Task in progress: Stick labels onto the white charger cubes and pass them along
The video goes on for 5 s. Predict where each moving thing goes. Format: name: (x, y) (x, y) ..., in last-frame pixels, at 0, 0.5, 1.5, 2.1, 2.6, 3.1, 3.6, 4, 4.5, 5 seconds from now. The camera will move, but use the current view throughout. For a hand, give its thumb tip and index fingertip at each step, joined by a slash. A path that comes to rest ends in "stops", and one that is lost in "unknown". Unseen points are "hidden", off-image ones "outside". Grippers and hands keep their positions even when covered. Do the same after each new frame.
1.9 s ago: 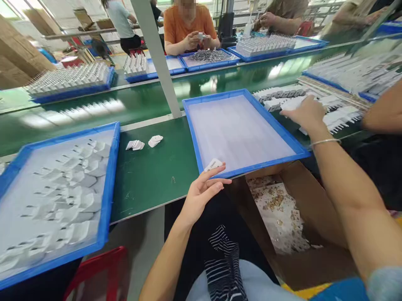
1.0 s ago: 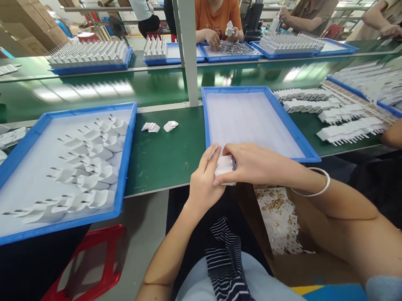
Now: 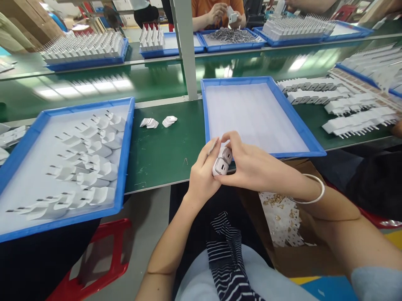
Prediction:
pair of white charger cubes: (223, 161) (211, 183) (209, 186) (209, 185) (209, 184) (209, 187) (209, 181) (217, 194) (211, 185) (210, 188)
white printed label: hidden (207, 157) (218, 178) (217, 178) (218, 176) (218, 178) (218, 178) (227, 192) hidden hidden
white printed label: hidden hidden (197, 166) (198, 165) (199, 165) (201, 167) (202, 164) (210, 171) (219, 176) (209, 188)
left hand: (221, 163)/(223, 143) (224, 191)/(223, 172) (219, 186)/(219, 167) (220, 186)/(218, 166) (219, 185)/(219, 166) (217, 185)/(221, 168) (227, 194)/(222, 168) (229, 200)/(230, 182) (222, 187)/(221, 171) (222, 185)/(225, 180)
right hand: (219, 174)/(219, 150) (209, 153)/(216, 158) (219, 179)/(221, 171) (219, 178)/(221, 172) (218, 177)/(221, 171) (217, 182)/(228, 169) (227, 163)/(229, 167) (207, 168)/(214, 171) (217, 169)/(222, 170) (207, 186)/(214, 184)

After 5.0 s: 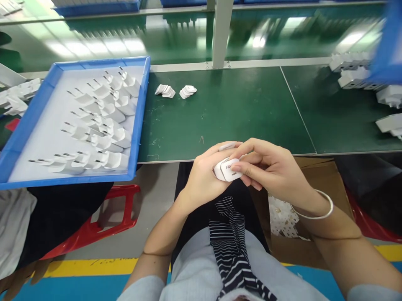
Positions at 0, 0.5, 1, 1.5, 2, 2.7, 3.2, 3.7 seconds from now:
pair of white charger cubes: (227, 170) (229, 171) (229, 171) (229, 172) (230, 171) (229, 174) (192, 167) (56, 175)
white printed label: hidden hidden hidden hidden (241, 168) (239, 168) (202, 161) hidden
white printed label: (231, 170) (232, 171) (232, 171) (230, 171) (222, 174) (222, 177) (189, 171) hidden
white printed label: (226, 146) (228, 147) (229, 149) (230, 150) (225, 151) (225, 153) (187, 139) hidden
left hand: (241, 169)/(246, 164) (243, 172)/(249, 160) (240, 172)/(249, 161) (240, 170)/(248, 163) (246, 184)/(247, 159) (242, 178)/(247, 161) (192, 166)/(201, 147) (88, 174)/(78, 167)
right hand: (230, 167)/(235, 167) (230, 170)/(242, 166) (228, 171)/(246, 165) (228, 170)/(244, 166) (229, 182)/(241, 149) (222, 174)/(224, 152) (207, 167)/(200, 140) (190, 192)/(185, 186)

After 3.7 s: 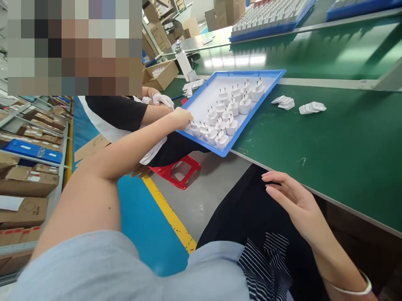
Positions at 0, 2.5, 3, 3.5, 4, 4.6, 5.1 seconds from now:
white charger cube: hidden outside outside (395, 203) (332, 207) (313, 203) (317, 207)
white charger cube: hidden hidden outside outside (380, 230) (349, 215) (351, 217)
white printed label: hidden (285, 137) (318, 158) outside (373, 194) outside (364, 222)
left hand: (201, 133)/(198, 126) (287, 164)/(306, 146) (317, 189)/(340, 174) outside (360, 237)/outside (336, 223)/(374, 214) (330, 218)/(378, 212)

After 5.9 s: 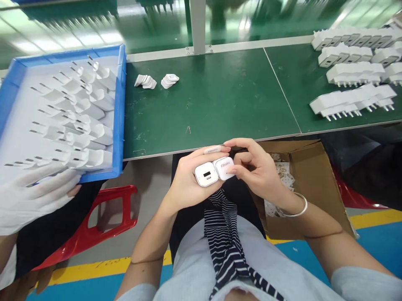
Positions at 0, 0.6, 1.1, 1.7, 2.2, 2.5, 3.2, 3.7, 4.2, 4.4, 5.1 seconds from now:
white charger cube: (206, 174) (214, 178) (211, 173) (214, 173) (215, 173) (215, 172) (205, 170) (205, 173) (183, 180) (116, 197) (62, 179)
white charger cube: (224, 168) (230, 172) (224, 161) (222, 160) (222, 159) (222, 158) (224, 165) (226, 166) (204, 167) (170, 155) (103, 144)
white printed label: (225, 168) (232, 172) hidden hidden hidden hidden (224, 165) (226, 166) (205, 168) hidden hidden
white printed label: (212, 150) (222, 145) (216, 172) (213, 173) (214, 173) (214, 172) (205, 170) (205, 173) (184, 179) (116, 197) hidden
white printed label: hidden (214, 152) (210, 147) hidden hidden hidden (211, 147) (211, 148) (183, 150) hidden hidden
left hand: (227, 178)/(233, 160) (221, 179)/(233, 164) (221, 170)/(226, 156) (220, 169)/(227, 154) (217, 167)/(226, 151) (218, 167)/(226, 151) (228, 172)/(234, 155) (230, 175)/(234, 153) (208, 177)/(207, 148) (150, 183)/(115, 154) (69, 159)/(73, 173)
right hand: (226, 165)/(226, 146) (222, 143)/(227, 144) (217, 171)/(217, 168) (212, 173)/(223, 166) (211, 171)/(229, 162) (210, 169)/(230, 162) (233, 156)/(243, 149) (210, 172)/(215, 153) (198, 181)/(187, 157) (178, 155)/(162, 150) (91, 121)/(66, 100)

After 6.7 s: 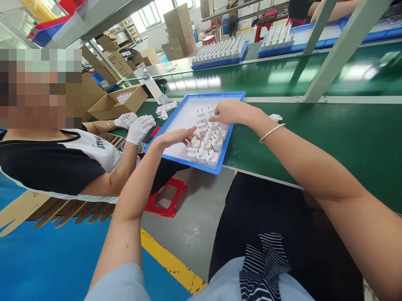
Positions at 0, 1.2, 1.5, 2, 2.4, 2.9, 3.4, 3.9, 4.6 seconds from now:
left hand: (198, 127)/(200, 142) (193, 129)/(194, 143) (203, 133)/(203, 125) (193, 139)/(201, 135) (201, 130)/(205, 129) (202, 126)/(206, 129) (196, 125)/(198, 128) (205, 128)/(203, 123) (198, 121)/(202, 126)
right hand: (205, 123)/(217, 126) (221, 113)/(221, 112) (221, 129)/(222, 126) (214, 121)/(209, 117) (217, 127)/(211, 130) (217, 127)/(212, 130) (218, 113)/(213, 112) (219, 116)/(217, 107) (209, 106)/(212, 118)

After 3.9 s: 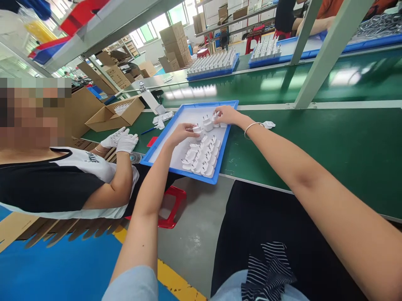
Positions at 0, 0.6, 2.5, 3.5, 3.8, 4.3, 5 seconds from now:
white printed label: hidden hidden hidden (332, 150) (342, 170) (355, 162) (335, 189)
pair of white charger cubes: hidden hidden outside (339, 170) (336, 192) (313, 191) (313, 191)
left hand: (202, 137)/(200, 132) (195, 130)/(199, 135) (312, 182)/(320, 176) (373, 184)/(359, 154) (360, 214)/(380, 189) (327, 204)/(342, 185) (321, 199)/(343, 181)
right hand: (215, 124)/(214, 116) (205, 116)/(209, 127) outside (334, 200)/(382, 177) (382, 178)/(376, 171) (366, 163)/(360, 170) (340, 184)/(338, 188)

